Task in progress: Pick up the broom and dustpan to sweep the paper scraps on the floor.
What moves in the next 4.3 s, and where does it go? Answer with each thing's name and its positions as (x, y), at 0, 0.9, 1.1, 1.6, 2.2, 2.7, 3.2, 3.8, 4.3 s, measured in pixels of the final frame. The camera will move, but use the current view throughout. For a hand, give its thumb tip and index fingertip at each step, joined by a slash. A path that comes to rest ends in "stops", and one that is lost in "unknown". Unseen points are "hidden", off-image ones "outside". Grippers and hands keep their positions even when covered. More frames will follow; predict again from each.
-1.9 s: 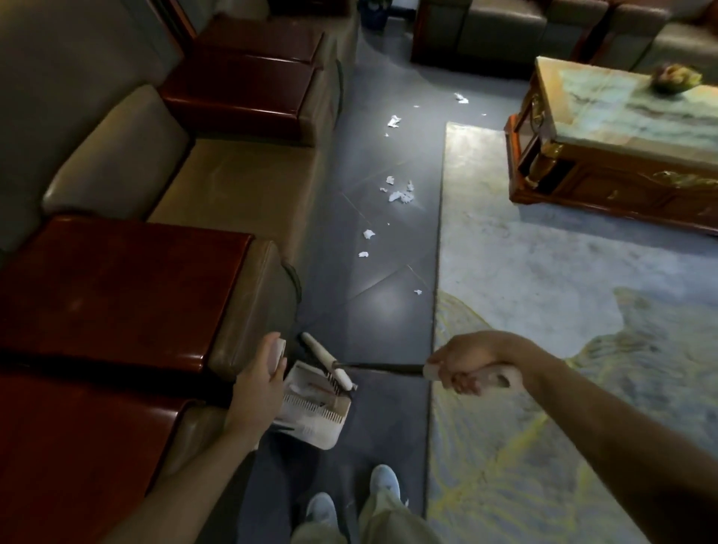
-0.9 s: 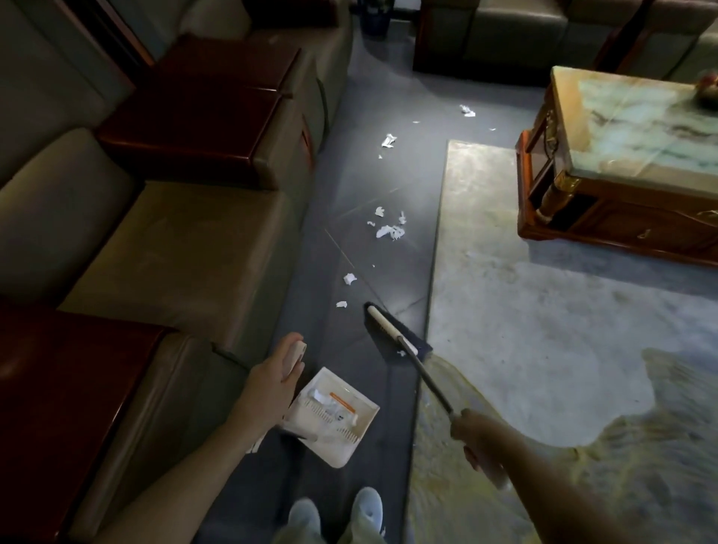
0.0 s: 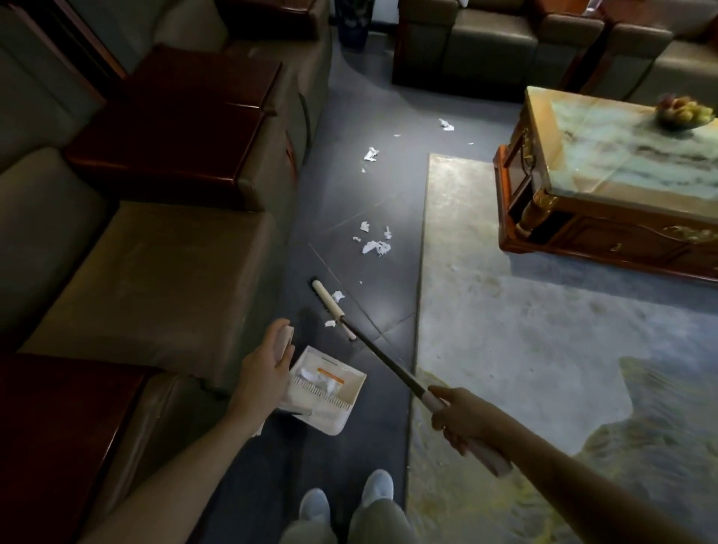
broom with metal pole and white grip: (387, 360) (376, 268) (376, 279) (399, 202) (426, 146) (394, 128) (397, 77) (401, 54) (382, 63)
white long-handled dustpan: (322, 391) (322, 294) (322, 295) (333, 241) (367, 160) (361, 148) (361, 105) (367, 57) (346, 70)
small white paper scrap: (330, 324) (330, 324) (320, 354) hidden hidden hidden hidden hidden hidden
crumpled white paper scrap: (338, 296) (323, 329) (320, 337) hidden hidden hidden hidden hidden hidden
folded white paper scrap: (371, 154) (371, 154) (371, 154) (371, 154) (371, 154) (371, 154) (371, 154) (382, 55) (360, 62)
left hand: (292, 346)/(289, 322) (278, 273)/(272, 259) (285, 261)/(279, 247) (303, 210)/(299, 197) (342, 136)/(339, 125) (340, 121)/(339, 113) (340, 80)/(338, 72) (344, 43)/(343, 39) (325, 54)/(325, 51)
right hand: (438, 423)/(424, 397) (418, 284)/(403, 280) (429, 284)/(416, 287) (443, 221)/(429, 219) (445, 161)/(442, 166) (422, 124)/(418, 136) (414, 85)/(411, 94) (415, 58)/(416, 65) (400, 66)/(398, 71)

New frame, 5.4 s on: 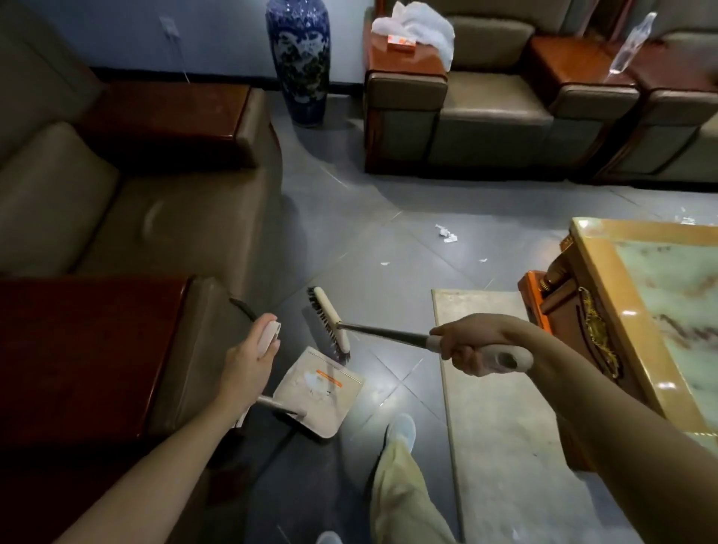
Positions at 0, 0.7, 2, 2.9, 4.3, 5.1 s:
broom with metal pole and white grip: (388, 334) (473, 166) (438, 151) (516, 146) outside outside
white long-handled dustpan: (317, 393) (383, 195) (385, 163) (465, 128) (666, 68) outside
left hand: (276, 339)/(276, 317) (354, 164)/(353, 152) (376, 130)/(379, 123) (475, 103)/(481, 100) (679, 48)/(684, 45) outside
right hand: (445, 355)/(427, 344) (497, 182)/(490, 180) (474, 161)/(462, 167) (517, 164)/(510, 164) outside outside

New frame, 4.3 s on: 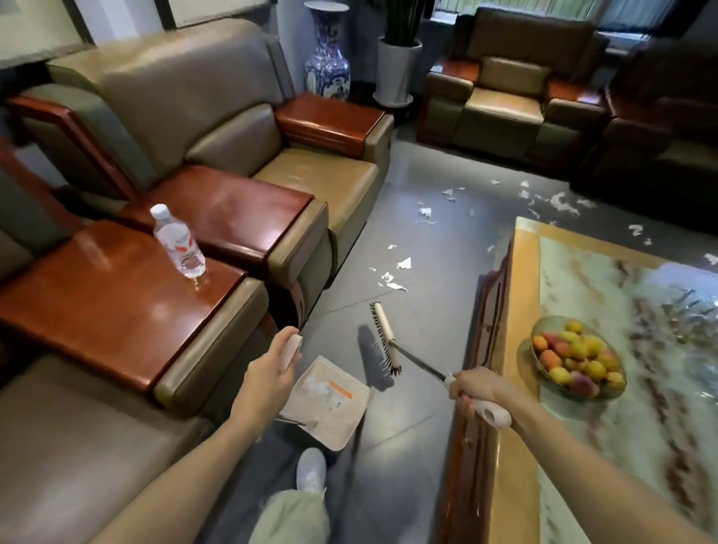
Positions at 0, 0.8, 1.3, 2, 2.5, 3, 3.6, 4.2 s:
broom with metal pole and white grip: (421, 363) (453, 198) (446, 186) (440, 200) (427, 226) (401, 233) (474, 145) (499, 138)
white long-handled dustpan: (324, 404) (399, 208) (407, 191) (391, 209) (360, 240) (364, 238) (425, 166) (446, 129)
left hand: (299, 349)/(296, 327) (381, 186)/(379, 181) (387, 173)/(386, 167) (376, 181)/(376, 175) (344, 212)/(345, 204) (355, 205)/(356, 198) (405, 143)/(405, 135) (433, 114)/(435, 108)
right hand: (455, 401)/(449, 391) (475, 213)/(468, 213) (467, 197)/(462, 200) (481, 201)/(469, 207) (453, 238)/(449, 243) (431, 235)/(423, 244) (498, 154)/(489, 153) (510, 146)/(504, 154)

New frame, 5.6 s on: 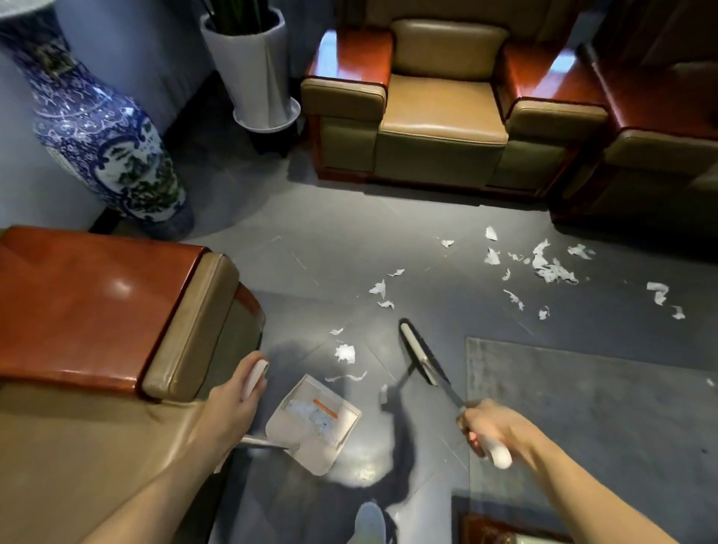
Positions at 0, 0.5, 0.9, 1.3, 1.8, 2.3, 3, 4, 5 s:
broom with metal pole and white grip: (445, 387) (395, 378) (423, 269) (404, 261) (373, 344) (378, 334) (349, 360) (378, 398) (536, 209)
white long-handled dustpan: (312, 425) (294, 438) (296, 388) (298, 353) (289, 392) (272, 410) (266, 399) (280, 390) (433, 206)
squarish white paper scrap: (346, 353) (346, 353) (346, 353) (346, 353) (340, 346) (320, 348) (318, 343) hidden hidden
ragged white paper scrap: (378, 288) (378, 288) (378, 288) (378, 288) (366, 301) (332, 336) (317, 304) hidden hidden
left hand: (263, 379)/(263, 355) (250, 389)/(249, 367) (227, 374)/(227, 351) (234, 359)/(234, 334) (238, 360)/(236, 339) (227, 366)/(227, 344) (226, 357)/(225, 336) (242, 353)/(241, 326) (403, 170)/(403, 161)
right hand: (469, 430)/(464, 433) (442, 426)/(426, 411) (447, 300)/(445, 299) (428, 280)/(425, 276) (410, 385)/(395, 382) (412, 371)/(399, 370) (379, 417)/(373, 388) (456, 475)/(433, 424) (558, 241)/(560, 229)

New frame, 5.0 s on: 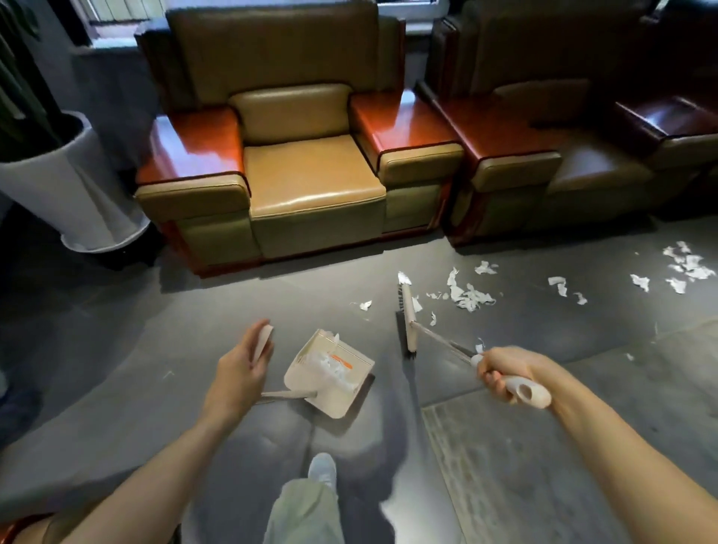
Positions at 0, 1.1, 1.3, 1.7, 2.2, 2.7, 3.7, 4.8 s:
broom with metal pole and white grip: (447, 343) (405, 235) (374, 220) (331, 194) (380, 192) (357, 183) (344, 184) (464, 238)
white long-handled dustpan: (328, 375) (320, 213) (314, 204) (314, 197) (313, 191) (290, 184) (313, 178) (403, 197)
pointed white paper scrap: (404, 277) (404, 277) (404, 277) (404, 277) (404, 277) (345, 171) hidden hidden
left hand: (272, 343)/(268, 325) (310, 179)/(317, 173) (318, 170)/(325, 164) (332, 165)/(340, 159) (315, 162)/(322, 156) (273, 156)/(279, 149) (312, 151)/(320, 145) (396, 167)/(404, 164)
right hand: (485, 378)/(484, 373) (403, 259)/(393, 254) (371, 243)/(361, 241) (336, 214)/(334, 209) (384, 205)/(385, 212) (364, 200)/(356, 196) (354, 198)/(356, 199) (461, 257)/(462, 249)

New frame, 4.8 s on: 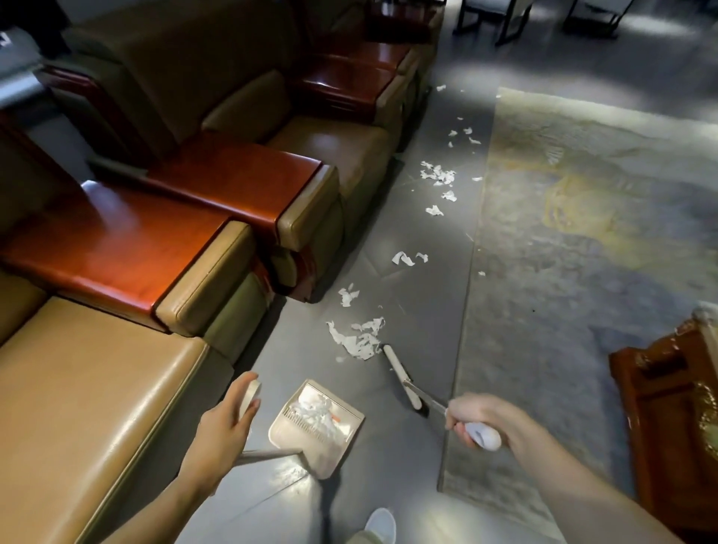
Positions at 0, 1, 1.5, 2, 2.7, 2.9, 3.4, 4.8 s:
broom with metal pole and white grip: (430, 400) (188, 532) (312, 404) (314, 386) (360, 346) (344, 360) (244, 457) (329, 381)
white long-handled dustpan: (315, 428) outside (148, 543) (223, 459) (216, 466) (223, 473) outside (226, 496)
left hand: (260, 397)/(258, 372) outside outside/(33, 529) (118, 477)/(109, 443) (101, 483)/(89, 450) (106, 493)/(94, 461) outside (122, 515)/(112, 477)
right hand: (456, 431)/(454, 427) (252, 520)/(242, 519) (367, 406)/(353, 403) (373, 377)/(350, 367) (400, 338)/(391, 336) (394, 352)/(377, 349) (313, 431)/(292, 422) (376, 376)/(366, 370)

